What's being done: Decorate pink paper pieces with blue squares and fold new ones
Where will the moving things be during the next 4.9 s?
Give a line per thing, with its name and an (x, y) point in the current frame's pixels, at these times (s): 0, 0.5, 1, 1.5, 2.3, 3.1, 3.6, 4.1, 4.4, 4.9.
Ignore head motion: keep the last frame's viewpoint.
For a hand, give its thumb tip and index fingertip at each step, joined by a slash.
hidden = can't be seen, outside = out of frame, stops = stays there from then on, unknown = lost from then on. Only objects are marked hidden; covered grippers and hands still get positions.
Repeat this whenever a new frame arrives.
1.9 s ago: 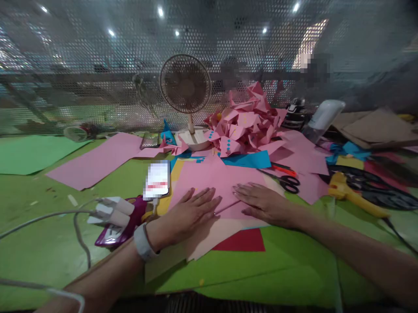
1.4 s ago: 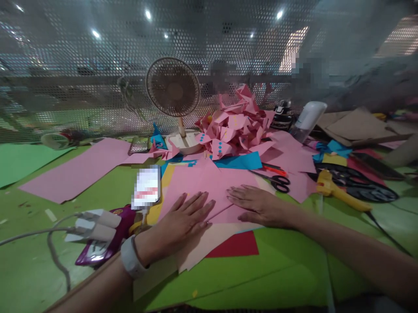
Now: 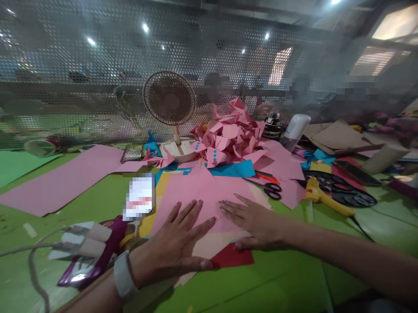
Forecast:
folded pink paper sheet: (201, 197) (199, 202) (197, 203) (196, 205) (196, 205) (198, 204) stops
orange utility knife: (265, 178) (265, 178) (265, 178) (265, 178) (265, 178) (265, 178) (265, 178) (267, 172) (264, 172) (296, 184)
right hand: (238, 252)/(219, 211) (235, 242)/(220, 208) (231, 249)/(214, 214) (230, 247)/(215, 214) (216, 228)/(231, 223) (239, 212)/(248, 212) (274, 179)/(282, 189) (271, 179)/(265, 170) (263, 178)/(258, 172) (301, 183)/(306, 188)

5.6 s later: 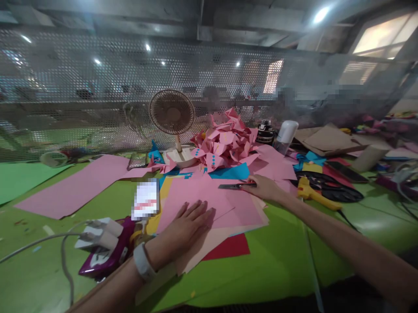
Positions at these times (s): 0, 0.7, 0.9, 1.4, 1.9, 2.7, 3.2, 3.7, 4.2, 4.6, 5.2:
orange utility knife: (243, 185) (252, 197) (252, 199) (250, 202) (248, 207) (243, 210) (243, 217) (235, 222) (223, 231) (217, 237) (202, 246)
right hand: (242, 187)/(248, 186) (251, 201)/(256, 199) (250, 202)/(253, 197) (250, 207)/(254, 199) (247, 211)/(253, 205) (245, 214)/(250, 205) (246, 217)/(250, 209) (239, 224)/(244, 215) (232, 229)/(239, 221) (229, 233)/(237, 225) (222, 240)/(229, 229)

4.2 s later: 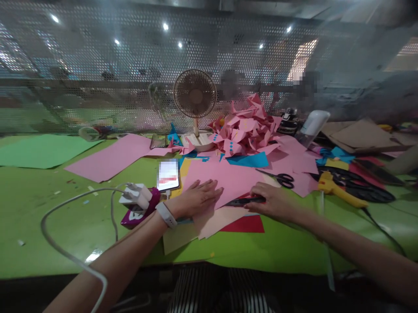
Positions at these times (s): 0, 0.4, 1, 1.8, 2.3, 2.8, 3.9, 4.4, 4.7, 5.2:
folded pink paper sheet: (223, 183) (222, 183) (222, 184) (220, 185) (220, 184) (221, 181) (216, 180) (223, 181) (224, 182) (229, 194)
orange utility knife: (249, 201) (246, 204) (239, 207) (225, 214) (278, 172) (298, 172) stops
pink paper offcut strip: hidden hidden hidden hidden (244, 178) (244, 173) hidden (268, 164) stops
left hand: (213, 200)/(225, 192) (214, 202)/(224, 192) (214, 204)/(224, 193) (213, 203)/(223, 192) (222, 210)/(225, 182) (222, 206)/(213, 183) (223, 201)/(215, 180) (224, 210)/(221, 184) (225, 212)/(221, 185) (215, 180)/(211, 169)
right hand: (248, 207)/(254, 202) (245, 210)/(253, 205) (238, 215)/(244, 208) (224, 226)/(230, 213) (269, 175)/(277, 177) (236, 181)/(235, 171) unknown

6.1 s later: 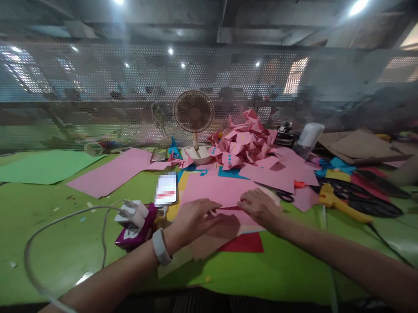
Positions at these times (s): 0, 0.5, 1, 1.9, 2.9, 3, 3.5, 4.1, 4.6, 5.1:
folded pink paper sheet: (227, 207) (228, 210) (229, 212) (225, 216) (230, 215) (230, 216) (234, 212) (232, 213) (232, 216) (232, 217)
left hand: (225, 218)/(223, 215) (219, 212)/(225, 210) (221, 204)/(216, 209) (206, 207)/(206, 202) (236, 237)/(233, 204) (236, 236)/(233, 204) (236, 234)/(235, 202) (236, 234)/(236, 203) (238, 235)/(235, 204) (239, 240)/(233, 205)
right hand: (243, 204)/(239, 206) (244, 208)/(240, 210) (241, 207)/(244, 208) (241, 208)/(250, 210) (240, 207)/(248, 209) (242, 207)/(249, 209) (267, 205)/(274, 209) (236, 227)/(232, 201) (239, 228)/(233, 202) (262, 233)/(253, 202)

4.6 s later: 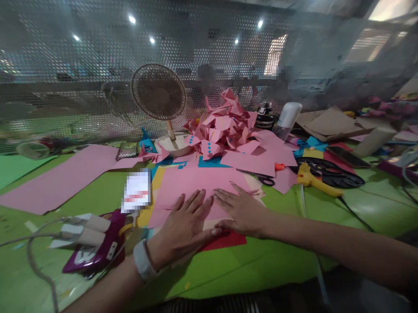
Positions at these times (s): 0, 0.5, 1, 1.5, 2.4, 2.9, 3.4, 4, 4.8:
right hand: (219, 226)/(212, 197) (244, 225)/(233, 194) (252, 223)/(241, 193) (199, 212)/(214, 212) (245, 190)/(255, 191) (214, 200)/(229, 202) (217, 207)/(230, 207) stops

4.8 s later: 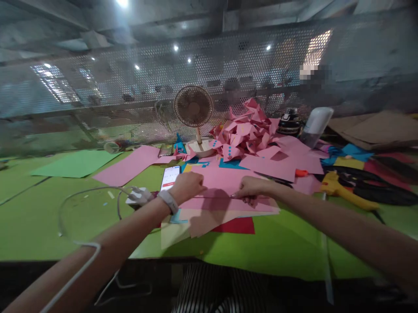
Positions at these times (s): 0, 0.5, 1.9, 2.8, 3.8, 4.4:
folded pink paper sheet: (223, 204) (225, 199) (224, 199) (228, 201) (227, 198) (227, 197)
left hand: (206, 188)/(201, 187) (213, 195)/(218, 196) (210, 191)/(213, 193) (226, 216)/(226, 189) (225, 217)/(227, 189) unknown
right hand: (229, 198)/(243, 201) (239, 196)/(239, 193) (237, 190)/(240, 193) (240, 189)/(241, 192) (232, 214)/(231, 189) (232, 214)/(231, 190)

